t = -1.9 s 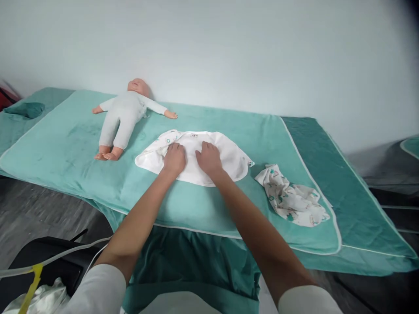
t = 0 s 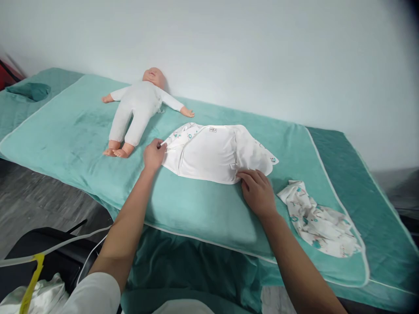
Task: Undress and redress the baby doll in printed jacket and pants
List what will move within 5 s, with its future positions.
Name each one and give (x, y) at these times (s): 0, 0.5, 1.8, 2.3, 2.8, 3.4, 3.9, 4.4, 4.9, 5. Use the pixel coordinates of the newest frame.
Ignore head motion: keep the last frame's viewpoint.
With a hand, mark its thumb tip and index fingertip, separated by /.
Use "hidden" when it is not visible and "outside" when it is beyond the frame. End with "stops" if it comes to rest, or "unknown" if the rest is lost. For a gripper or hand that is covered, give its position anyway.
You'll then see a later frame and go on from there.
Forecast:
printed baby jacket: (211, 154) (212, 153) (221, 156) (224, 156) (225, 156) (226, 155) (224, 155) (222, 156) (212, 155) (213, 155)
left hand: (164, 144)/(163, 144) (162, 140)/(161, 138) (170, 142)/(169, 129) (161, 140)/(162, 134) (182, 146)/(185, 139) (191, 174)/(191, 158) (183, 168)/(183, 169) (166, 162)/(165, 169) (188, 174)/(194, 167) (196, 178)/(202, 171)
right hand: (243, 182)/(233, 176) (246, 181)/(241, 180) (201, 135)/(206, 132) (200, 137)/(204, 127) (199, 136)/(202, 129) (199, 131)/(202, 126) (192, 133)/(195, 124) (194, 131)/(195, 123) (242, 157)/(244, 149) (257, 165)/(263, 159)

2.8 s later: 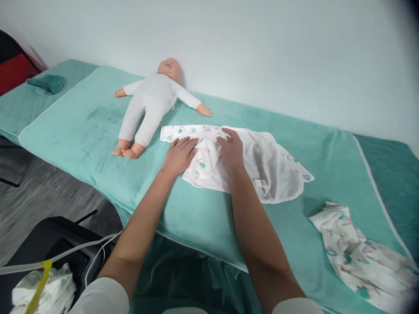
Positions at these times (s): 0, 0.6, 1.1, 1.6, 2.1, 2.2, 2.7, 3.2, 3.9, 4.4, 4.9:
printed baby jacket: (245, 163) (247, 163) (245, 164) (243, 165) (235, 164) (233, 162) (234, 162) (231, 159) (229, 158) (230, 159) (226, 164)
left hand: (196, 149)/(199, 141) (204, 182)/(205, 164) (195, 175)/(194, 175) (176, 167)/(175, 174) (200, 183)/(208, 176) (209, 188)/(218, 180) (209, 184)/(213, 183) (276, 208)/(283, 196) (278, 209)/(278, 202) (267, 201)/(263, 199) (143, 148)/(146, 144)
right hand: (216, 138)/(220, 130) (218, 134)/(221, 128) (209, 136)/(213, 124) (212, 134)/(213, 124) (268, 168)/(272, 159) (285, 180)/(294, 173) (294, 187)/(294, 180) (312, 167)/(318, 162) (325, 169)/(334, 157) (295, 167)/(295, 158) (220, 142)/(226, 131)

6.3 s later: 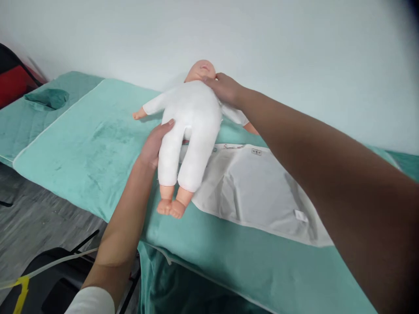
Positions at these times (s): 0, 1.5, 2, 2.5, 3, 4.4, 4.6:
baby doll: (192, 113) (278, 194) (297, 203) (290, 200) (295, 186) (277, 181) (277, 181)
printed baby jacket: (259, 192) (259, 192) (231, 188) (234, 191) (238, 194) (290, 208) (301, 211)

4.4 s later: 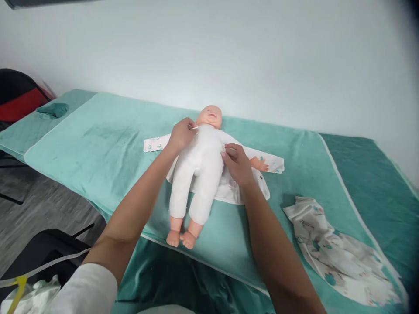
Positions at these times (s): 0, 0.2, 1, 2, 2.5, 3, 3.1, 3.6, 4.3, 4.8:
baby doll: (204, 155) (204, 155) (208, 168) (197, 143) (200, 147) (202, 162) (202, 162) (202, 162) (198, 162) (208, 144)
printed baby jacket: (223, 179) (225, 178) (232, 176) (230, 170) (230, 171) (216, 152) (207, 155) (195, 153) (198, 156) (210, 138)
left hand: (196, 130)/(195, 130) (214, 132)/(219, 129) (228, 140)/(229, 142) (230, 138)/(235, 138) (233, 141)/(237, 131) (207, 124)/(210, 124) (204, 128)/(207, 128) (187, 183)/(187, 174) (182, 155)/(182, 149) (198, 134)/(197, 129)
right hand: (222, 153)/(225, 148) (222, 154)/(224, 147) (273, 147)/(274, 149) (267, 149)/(275, 157) (261, 147)/(250, 143) (228, 175)/(220, 154) (227, 170)/(219, 156) (207, 183)/(207, 175) (224, 158)/(224, 162) (233, 135)/(233, 142)

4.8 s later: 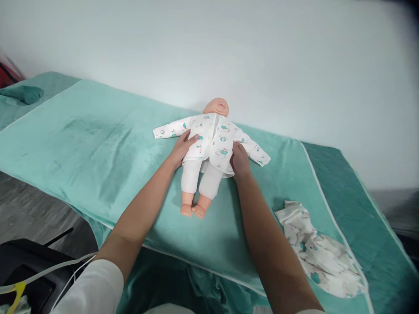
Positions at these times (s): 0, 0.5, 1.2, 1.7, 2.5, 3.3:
printed baby pants: (321, 251) (321, 251) (306, 232) (195, 194) (176, 208) (162, 189)
left hand: (199, 135)/(197, 130) (187, 148)/(188, 147) (182, 171)/(183, 167) (178, 222)/(185, 195) (124, 201)/(136, 183) (156, 190)/(146, 186)
right hand: (232, 139)/(231, 146) (260, 160)/(260, 159) (290, 242)/(301, 238) (207, 210)/(209, 196) (194, 209)/(202, 207) (176, 220)/(178, 200)

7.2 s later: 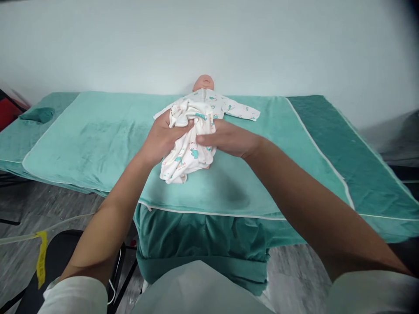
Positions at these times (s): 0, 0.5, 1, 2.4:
printed baby pants: (189, 141) (198, 143) (200, 168) (208, 149)
left hand: (197, 120)/(192, 116) (193, 128)/(194, 124) (206, 154)/(209, 153) (207, 135)/(208, 129)
right hand: (198, 139)/(194, 139) (203, 111)/(189, 117) (210, 157)/(210, 152) (224, 144)/(227, 141)

